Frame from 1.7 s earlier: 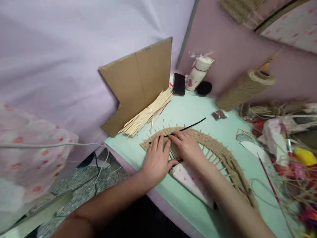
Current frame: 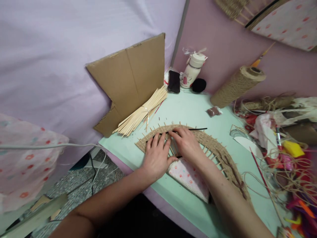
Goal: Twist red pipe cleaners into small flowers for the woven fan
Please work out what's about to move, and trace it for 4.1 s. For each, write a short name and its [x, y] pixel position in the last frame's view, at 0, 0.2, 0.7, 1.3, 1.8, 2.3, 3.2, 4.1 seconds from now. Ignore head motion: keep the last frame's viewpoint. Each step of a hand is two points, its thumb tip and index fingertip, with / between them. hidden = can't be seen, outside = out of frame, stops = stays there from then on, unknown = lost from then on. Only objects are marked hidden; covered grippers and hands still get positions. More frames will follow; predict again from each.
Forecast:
black pipe cleaner: [176, 131] [176, 131] [175, 131] [175, 130] [171, 127] [171, 126] [170, 130] [170, 130]
left hand: [177, 156]/[170, 139] [177, 158]/[170, 140] [178, 155]/[170, 138] [177, 155]/[170, 139] [177, 155]/[170, 137] [177, 154]/[169, 138] [171, 157]/[164, 139] [156, 144]/[156, 135]
right hand: [174, 139]/[169, 132] [173, 141]/[168, 133] [180, 135]/[174, 129] [171, 132]/[170, 132] [169, 129]/[168, 129] [167, 128]/[167, 127] [169, 133]/[165, 130] [168, 131]/[167, 131]

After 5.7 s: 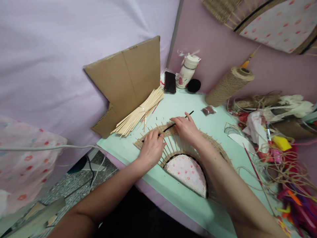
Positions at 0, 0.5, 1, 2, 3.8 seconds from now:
black pipe cleaner: [169, 127] [173, 129] [172, 128] [200, 164] [248, 127]
left hand: [164, 143]/[164, 134] [164, 143]/[164, 133] [164, 143]/[164, 133] [184, 165]/[177, 169] [223, 151]/[223, 154]
right hand: [177, 124]/[170, 120] [176, 128]/[173, 129] [177, 129]/[173, 127] [230, 165]/[227, 162] [251, 192]/[247, 193]

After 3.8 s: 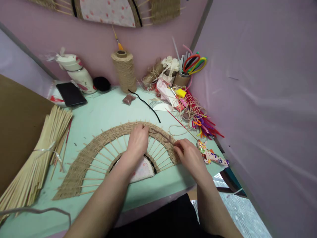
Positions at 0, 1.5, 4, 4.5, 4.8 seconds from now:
left hand: [148, 131]/[151, 132] [160, 145]/[158, 145] [205, 142]/[206, 124] [116, 122]/[119, 125] [123, 126]/[127, 130]
right hand: [176, 146]/[175, 148] [157, 149]/[155, 141] unknown

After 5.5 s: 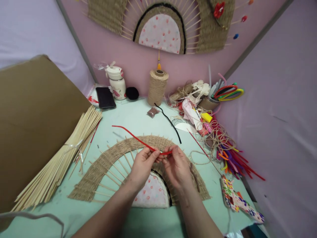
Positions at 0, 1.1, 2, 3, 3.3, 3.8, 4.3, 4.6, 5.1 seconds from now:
red pipe cleaner: [141, 141] [136, 142] [142, 151] [147, 164] [145, 163] [145, 175] [150, 179] [154, 182] [137, 185]
left hand: [161, 150]/[160, 152] [150, 144]/[152, 148] [159, 161]/[164, 159] [161, 157]/[161, 155] [163, 150]/[159, 149] [170, 153]/[164, 150] [168, 155]/[165, 156] [167, 156]/[166, 157] [166, 160]/[167, 157]
right hand: [175, 146]/[170, 150] [164, 150]/[165, 148] [173, 160]/[173, 156] [163, 157]/[163, 156] [168, 157]/[165, 158] [170, 154]/[167, 147] [169, 156]/[167, 151] [167, 155]/[166, 151] [167, 152]/[166, 152]

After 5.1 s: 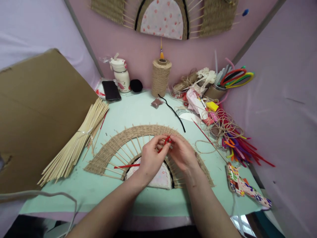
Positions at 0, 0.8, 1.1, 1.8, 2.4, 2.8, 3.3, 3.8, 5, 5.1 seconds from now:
red pipe cleaner: [142, 164] [139, 158] [141, 162] [149, 163] [153, 171] [147, 161] [142, 164] [140, 163] [140, 160] [140, 161]
left hand: [168, 143]/[169, 141] [167, 146]/[169, 152] [167, 143]/[170, 146] [169, 143]/[168, 146] [167, 150]/[165, 148] [165, 141]/[163, 143] [162, 144]/[166, 145] [164, 143]/[167, 144] [164, 145]/[167, 148] [164, 145]/[166, 148]
right hand: [170, 136]/[168, 136] [167, 137]/[164, 137] [168, 137]/[167, 138] [168, 139]/[169, 141] [168, 141]/[169, 144] [175, 132]/[169, 134] [165, 139]/[164, 137] [165, 139]/[164, 139] [166, 141]/[167, 145] [166, 141]/[166, 145]

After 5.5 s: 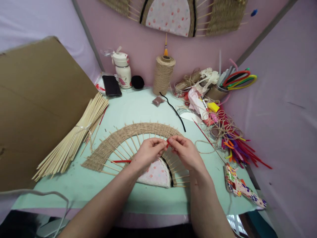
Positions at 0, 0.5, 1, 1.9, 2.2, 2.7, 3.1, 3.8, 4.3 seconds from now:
red pipe cleaner: [142, 159] [149, 157] [158, 183] [176, 144] [176, 144] [174, 144] [172, 170] [167, 169] [172, 163]
left hand: [169, 141]/[168, 147] [170, 142]/[167, 136] [188, 138]/[183, 137] [172, 135]/[169, 132] [169, 132]/[167, 133] [167, 132]/[165, 134] [167, 134]/[164, 138] [164, 136]/[159, 142] [172, 139]/[167, 136]
right hand: [169, 138]/[167, 143] [170, 137]/[169, 141] [190, 134]/[186, 137] [174, 139]/[171, 141] [172, 139]/[169, 140] [169, 138]/[168, 139] [168, 138]/[168, 139] [164, 140]/[165, 145] [169, 135]/[169, 139]

